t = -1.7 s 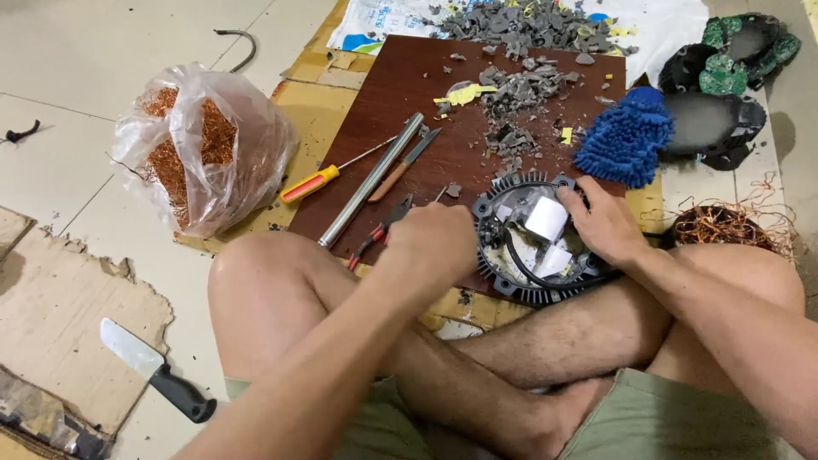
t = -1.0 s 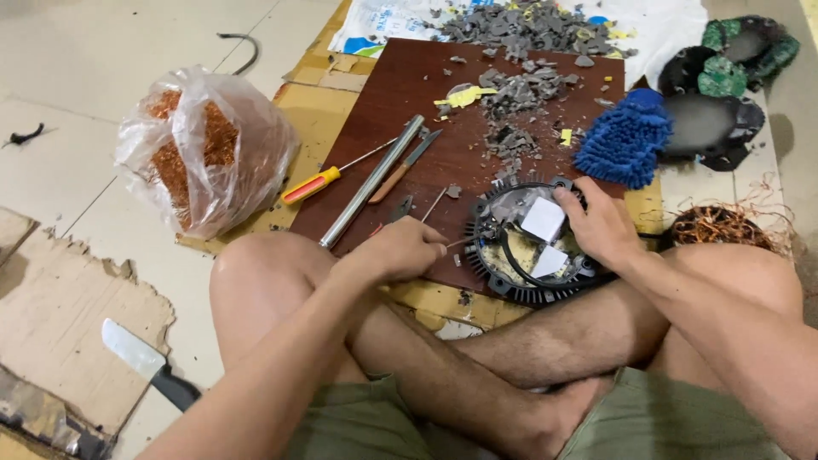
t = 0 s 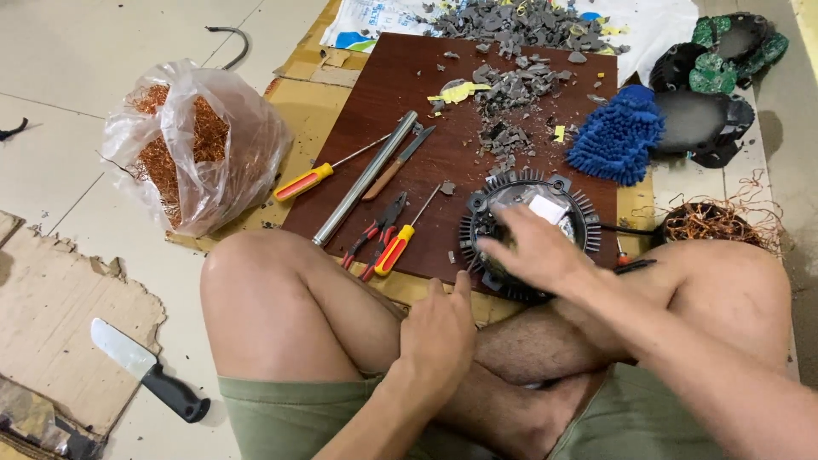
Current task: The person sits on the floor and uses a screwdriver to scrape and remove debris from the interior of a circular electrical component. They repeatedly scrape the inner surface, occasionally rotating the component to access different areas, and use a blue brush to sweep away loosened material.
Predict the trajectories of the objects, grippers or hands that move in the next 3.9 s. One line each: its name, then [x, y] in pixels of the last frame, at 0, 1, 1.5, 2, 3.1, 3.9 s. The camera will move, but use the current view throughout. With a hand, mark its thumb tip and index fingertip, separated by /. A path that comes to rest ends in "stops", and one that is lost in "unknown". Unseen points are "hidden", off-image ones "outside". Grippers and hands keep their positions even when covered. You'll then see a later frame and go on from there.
long screwdriver with blue handle: [460, 281] [441, 278] [441, 285] [443, 287] [463, 286] [457, 260]
left hand: [458, 309]/[457, 277] [445, 288]/[457, 278] [448, 294]/[461, 277] [448, 294]/[460, 277] [455, 320]/[463, 277] [442, 298]/[453, 256]
right hand: [480, 242]/[491, 203] [504, 250]/[499, 231] [506, 247]/[500, 244] [509, 242]/[507, 244] [533, 234]/[569, 184] [533, 216]/[580, 199]

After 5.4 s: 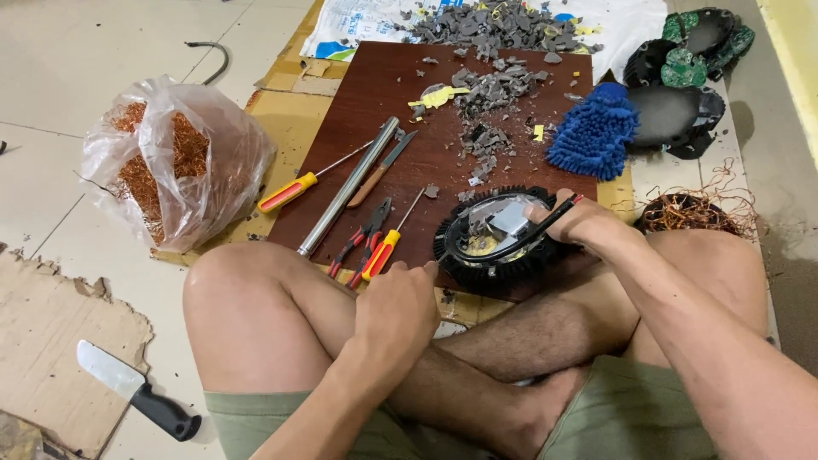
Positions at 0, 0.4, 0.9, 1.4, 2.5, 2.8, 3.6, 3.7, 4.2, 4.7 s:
long screwdriver with blue handle: [433, 266] [434, 264] [407, 263] [404, 268] [383, 247] [391, 243] [427, 242] [429, 243] [412, 249] [420, 256]
left hand: [419, 300]/[430, 274] [420, 288]/[427, 283] [402, 271]/[414, 264] [402, 277]/[414, 263] [385, 262]/[375, 260] [387, 262]/[379, 258] [424, 260]/[428, 255] [428, 259]/[429, 255] [413, 257]/[418, 245] [417, 273]/[424, 261]
right hand: [528, 211]/[557, 211] [529, 214]/[555, 211] [526, 215]/[553, 209] [524, 220]/[541, 214] [471, 238]/[475, 239] [613, 190]/[621, 182] [527, 206]/[563, 188] [524, 206]/[556, 187] [519, 206]/[545, 185] [526, 207]/[554, 187]

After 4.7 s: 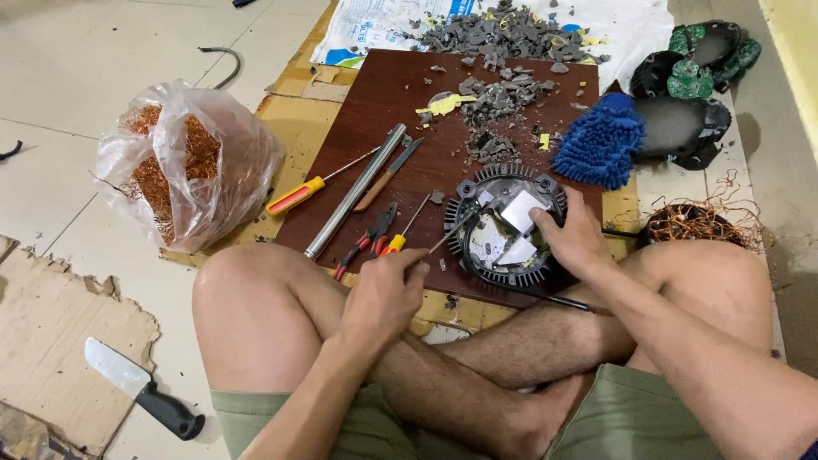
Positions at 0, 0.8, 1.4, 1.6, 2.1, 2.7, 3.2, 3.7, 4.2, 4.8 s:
round black finned electrical housing with cable: [506, 229] [506, 221] [503, 222] [505, 226] [505, 228] [511, 228] [503, 232] [484, 148] [518, 127] [527, 219]
long screwdriver with blue handle: [427, 254] [427, 255] [422, 261] [427, 263] [433, 266] [423, 261] [390, 234] [383, 234] [383, 234] [387, 218]
left hand: [424, 271]/[430, 260] [419, 270]/[430, 257] [418, 272]/[427, 263] [422, 275]/[432, 268] [427, 273]/[438, 261] [417, 268]/[427, 259] [376, 230]/[387, 221] [371, 232]/[385, 220] [372, 235]/[386, 222] [389, 222]/[399, 224]
right hand: [532, 209]/[560, 190] [479, 230]/[484, 230] [475, 241]/[475, 214] [464, 258]/[467, 228] [460, 268]/[470, 244] [471, 255]/[477, 234] [528, 205]/[540, 217] [521, 171]/[518, 132] [554, 149]/[568, 121] [568, 230]/[562, 225]

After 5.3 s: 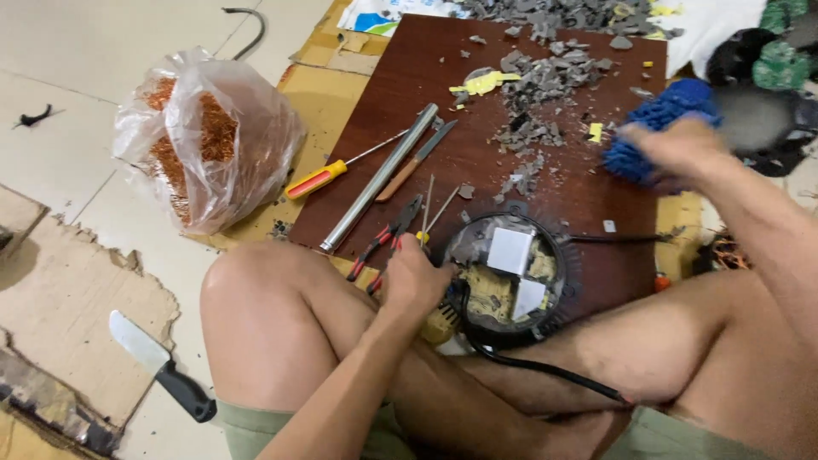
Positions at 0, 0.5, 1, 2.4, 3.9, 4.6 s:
round black finned electrical housing with cable: [509, 275] [509, 275] [509, 275] [509, 275] [522, 266] [540, 283]
long screwdriver with blue handle: [423, 235] [422, 238] [429, 242] [420, 229] [454, 221] [453, 320]
blue microfiber brush mitt: [662, 128] [608, 217] [568, 95] [504, 101] [752, 139] [752, 139]
small pile of gray debris chips: [542, 100] [542, 100] [523, 113] [544, 75] [546, 239] [546, 239]
left hand: [448, 269]/[417, 255] [446, 272]/[419, 263] [450, 277]/[425, 266] [445, 269]/[425, 255] [459, 243]/[444, 234] [446, 342]/[456, 335]
right hand: [627, 134]/[652, 154] [592, 220]/[621, 199] [577, 103]/[597, 83] [530, 125]/[526, 108] [531, 261]/[568, 238] [482, 291]/[566, 231]

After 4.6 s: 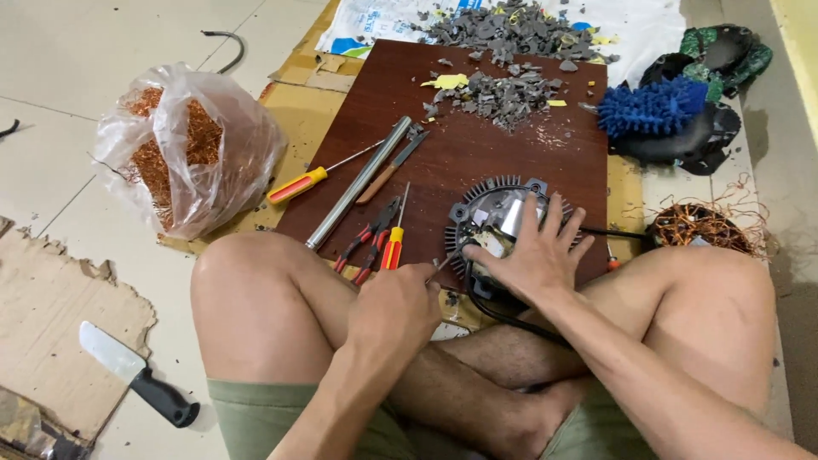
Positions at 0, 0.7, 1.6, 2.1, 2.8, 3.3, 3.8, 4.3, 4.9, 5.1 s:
long screwdriver with blue handle: [436, 270] hidden [429, 275] [430, 266] [432, 253] [434, 258] [437, 262] [439, 266] [427, 248] [427, 250]
left hand: [430, 286]/[438, 285] [430, 284]/[432, 295] [421, 282]/[425, 284] [431, 290]/[433, 298] [419, 250]/[424, 255] [426, 281]/[429, 285] [433, 276]/[435, 284] [428, 275]/[436, 281] [422, 258]/[431, 244] [429, 260]/[436, 245]
right hand: [460, 247]/[528, 194] [476, 247]/[519, 187] [473, 249]/[511, 189] [483, 243]/[529, 190] [483, 243]/[521, 187] [484, 238]/[526, 183] [486, 234]/[528, 178] [492, 239]/[533, 181] [520, 261]/[517, 251] [518, 261]/[514, 250]

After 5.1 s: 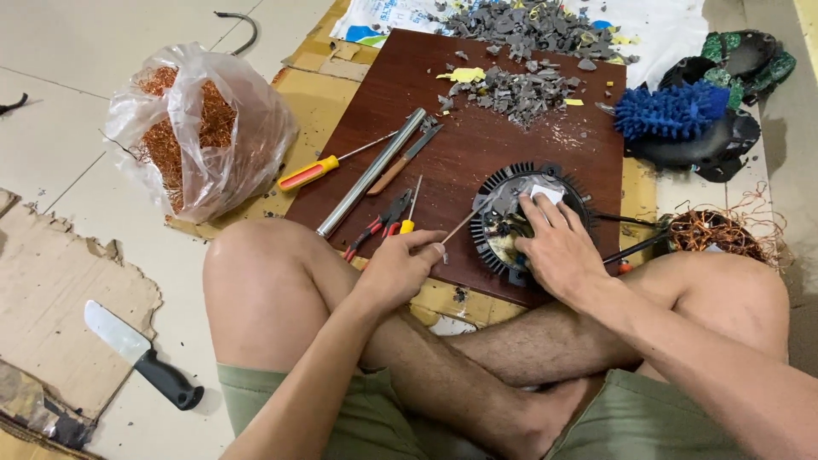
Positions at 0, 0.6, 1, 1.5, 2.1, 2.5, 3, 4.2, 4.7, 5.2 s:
round black finned electrical housing with cable: [530, 222] [537, 224] [537, 224] [537, 224] [533, 224] [536, 214] [557, 200] [543, 218] stops
long screwdriver with blue handle: [442, 243] [445, 247] [448, 251] [448, 256] [445, 258] [448, 261] [451, 268] [522, 282] [515, 285] [527, 279]
left hand: [445, 252]/[451, 238] [445, 257]/[452, 243] [443, 260]/[444, 251] [447, 266]/[446, 254] [442, 267]/[451, 253] [447, 272]/[454, 260] [453, 278]/[459, 263] [506, 311]/[501, 314] [501, 313]/[498, 314] [527, 319]/[518, 324]
right hand: [529, 258]/[525, 247] [541, 235]/[547, 225] [725, 235]/[745, 233] [708, 213]/[711, 217] [511, 253]/[494, 285] [520, 254]/[525, 266] [583, 221]/[595, 241] [583, 239]/[601, 214] [610, 178]/[609, 191] [613, 187]/[607, 202]

